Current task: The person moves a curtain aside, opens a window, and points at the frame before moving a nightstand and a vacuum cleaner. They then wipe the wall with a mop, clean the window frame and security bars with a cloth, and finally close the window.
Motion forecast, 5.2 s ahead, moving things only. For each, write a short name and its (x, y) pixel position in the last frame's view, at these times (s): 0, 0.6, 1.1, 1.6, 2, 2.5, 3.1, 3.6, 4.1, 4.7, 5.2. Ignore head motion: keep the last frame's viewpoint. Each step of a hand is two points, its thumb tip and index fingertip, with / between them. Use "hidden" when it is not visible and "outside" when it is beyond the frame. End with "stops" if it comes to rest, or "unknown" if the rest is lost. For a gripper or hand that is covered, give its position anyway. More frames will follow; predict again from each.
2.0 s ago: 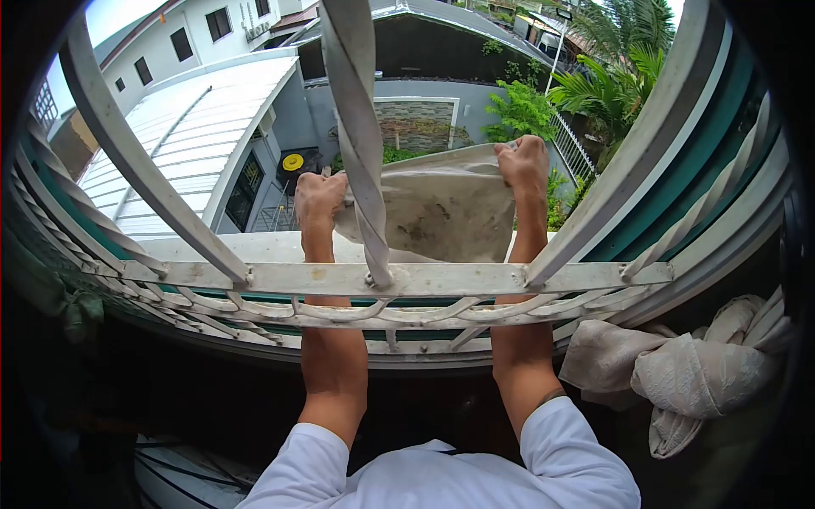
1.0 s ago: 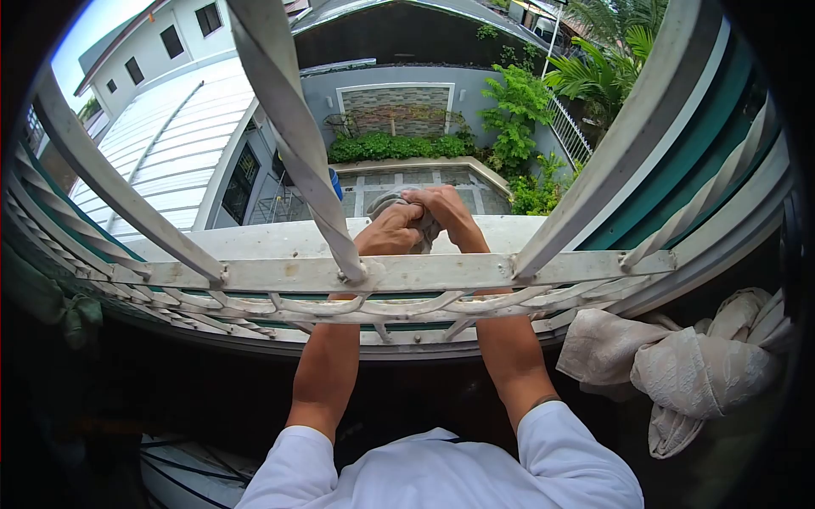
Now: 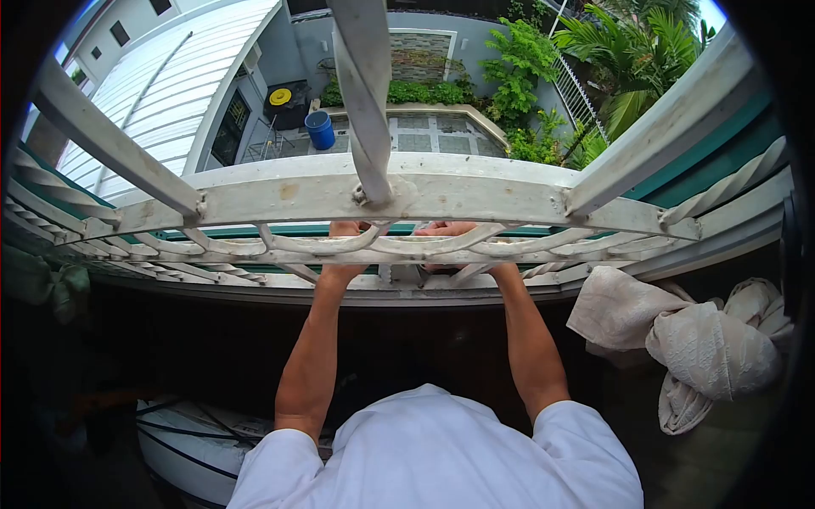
gray cleaning cloth: (405, 249) (430, 243) (455, 253) (490, 251) (488, 243) (486, 233) (522, 243) (541, 248) (438, 226) (445, 244) (413, 254)
left hand: (387, 236)/(388, 219) (404, 239)/(406, 232) (431, 270)/(441, 255) (451, 219)/(453, 218) (398, 329)/(405, 323) (375, 338)/(378, 338) (362, 351)/(366, 353) (369, 268)/(378, 264) (422, 234)/(422, 216) (413, 240)/(416, 234) (374, 241)/(374, 229)
right hand: (447, 243)/(446, 228) (469, 250)/(460, 240) (553, 257)/(549, 251) (523, 242)/(521, 233) (528, 263)/(525, 255) (490, 241)/(490, 239) (548, 276)/(546, 262) (487, 234)/(506, 213) (451, 237)/(448, 217) (435, 250)/(433, 234) (478, 285)/(470, 276)

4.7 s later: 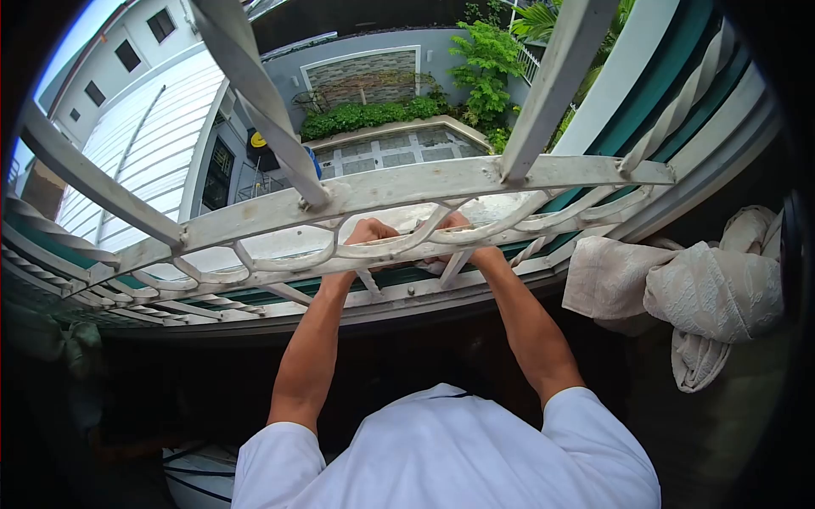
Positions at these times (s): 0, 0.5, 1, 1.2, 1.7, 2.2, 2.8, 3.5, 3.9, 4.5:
gray cleaning cloth: (427, 248) (399, 265) (354, 263) (309, 263) (350, 265) (352, 266) (284, 293) (281, 290) (303, 284) (253, 283)
left hand: (396, 250)/(398, 244) (361, 259)/(360, 247) (282, 308)/(282, 300) (282, 288)/(285, 278) (276, 280)/(276, 271) (278, 291)/(278, 282) (268, 312)/(267, 304) (225, 297)/(230, 291) (235, 282)/(242, 278) (230, 286)/(229, 277)
right hand: (419, 256)/(415, 241) (463, 281)/(454, 274) (366, 273)/(352, 252) (334, 277)/(326, 264) (352, 272)/(337, 259) (352, 269)/(336, 262) (302, 288)/(287, 281) (298, 282)/(293, 267) (312, 282)/(305, 269) (267, 278)/(259, 268)

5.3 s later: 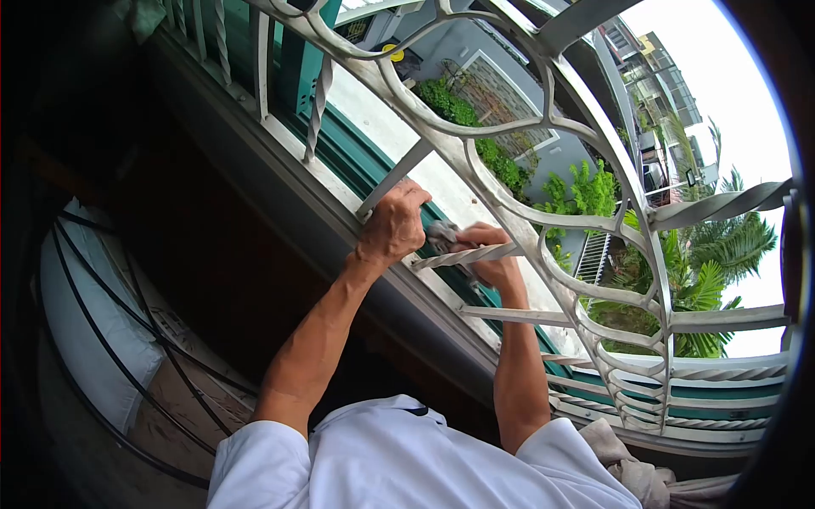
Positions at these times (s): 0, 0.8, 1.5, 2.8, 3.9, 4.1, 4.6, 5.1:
gray cleaning cloth: (446, 238) (453, 233) (427, 225) (396, 185) (327, 127) (344, 126) (333, 131) (466, 87)
left hand: (419, 207)/(428, 196) (415, 234)/(420, 223) (416, 215)/(427, 192) (367, 172)/(377, 154) (290, 113)/(294, 118) (277, 110)/(282, 117) (264, 114)/(270, 119) (283, 115)/(286, 120)
right hand: (454, 245)/(455, 235) (475, 262)/(477, 247) (444, 235)/(444, 230) (405, 250)/(411, 244) (339, 152)/(357, 141) (363, 135)/(364, 136) (356, 134)/(367, 133) (455, 106)/(447, 107)

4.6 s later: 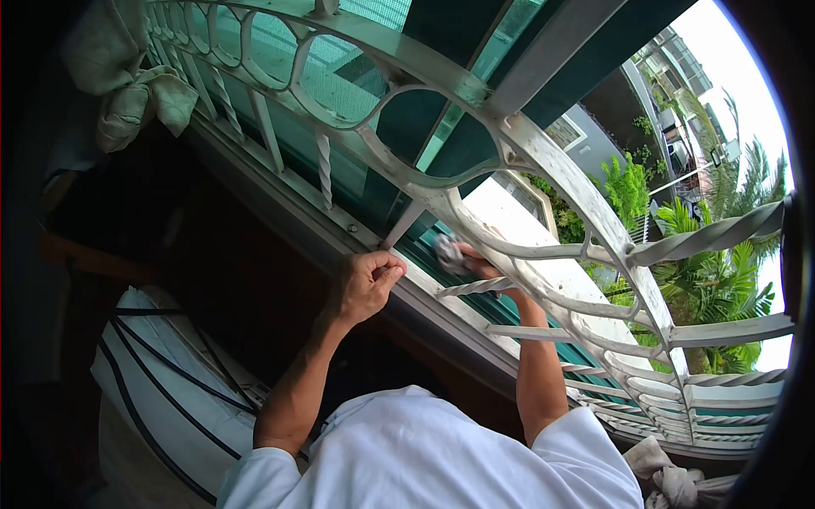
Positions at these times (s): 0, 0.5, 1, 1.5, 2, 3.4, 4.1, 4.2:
gray cleaning cloth: (450, 253) (560, 197) (501, 240) (479, 297) (549, 355) (532, 341) (573, 243) (546, 236)
left hand: (399, 264)/(403, 265) (423, 268)/(425, 271) (493, 244)/(490, 236) (421, 278)/(421, 267) (451, 342)/(454, 331) (487, 350)/(483, 328) (543, 244)/(524, 215) (507, 226)/(505, 208)
right hand: (471, 255)/(477, 248) (551, 214)/(541, 212) (516, 240)/(508, 237) (484, 280)/(486, 266) (538, 366)/(549, 355) (557, 315)/(556, 310) (601, 260)/(582, 238) (566, 261)/(545, 247)

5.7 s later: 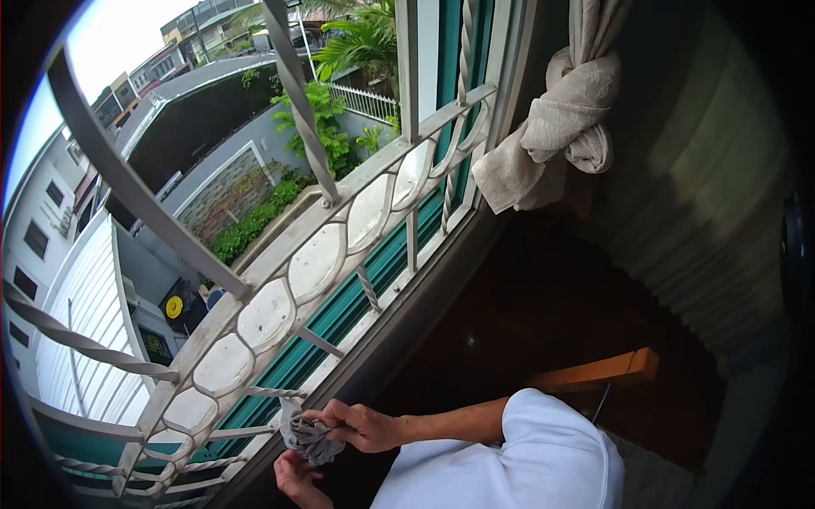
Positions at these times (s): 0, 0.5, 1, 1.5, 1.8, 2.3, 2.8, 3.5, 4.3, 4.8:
gray cleaning cloth: (309, 435) (378, 362) (296, 468) (267, 493) (276, 489) (296, 455) (295, 422) (292, 423) (295, 426) (301, 419)
left hand: (284, 459)/(289, 446) (388, 370)/(374, 359) (312, 478)/(287, 472) unknown
right hand: (327, 429)/(331, 420) (404, 370)/(397, 356) (308, 477)/(279, 459) (272, 499)/(252, 483) (283, 496)/(262, 482) (303, 465)/(283, 450) (308, 429)/(278, 410) (305, 432)/(278, 414) (303, 432)/(281, 414) (310, 424)/(293, 409)

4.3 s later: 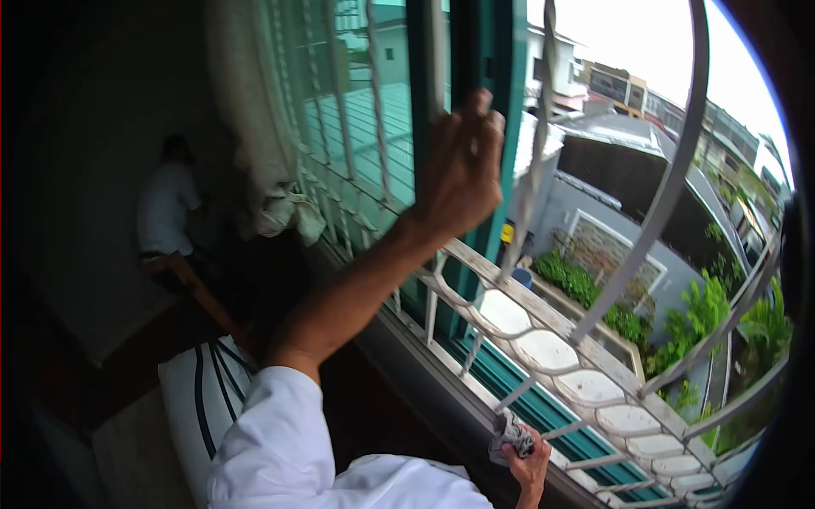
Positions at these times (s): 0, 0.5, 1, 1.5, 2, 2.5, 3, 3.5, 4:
green-framed sliding window pane: (395, 115) (395, 115) (395, 115) (395, 115) (395, 115) (395, 115) (395, 115) (399, 105) (448, 191)
left hand: (475, 149)/(493, 117) (500, 178)/(458, 134) (498, 123)/(482, 95) (486, 122)/(463, 91) (486, 103)/(475, 83) (491, 138)/(471, 88) (499, 77)/(465, 10) (484, 1)/outside (475, 59)/(477, 45)
right hand: (504, 444)/(522, 424) (507, 447)/(521, 431) (509, 444)/(521, 441) (536, 396)/(546, 387) (526, 415)/(525, 407) (516, 442)/(522, 432) (509, 447)/(524, 435) (505, 440)/(522, 425) (512, 434)/(522, 424)

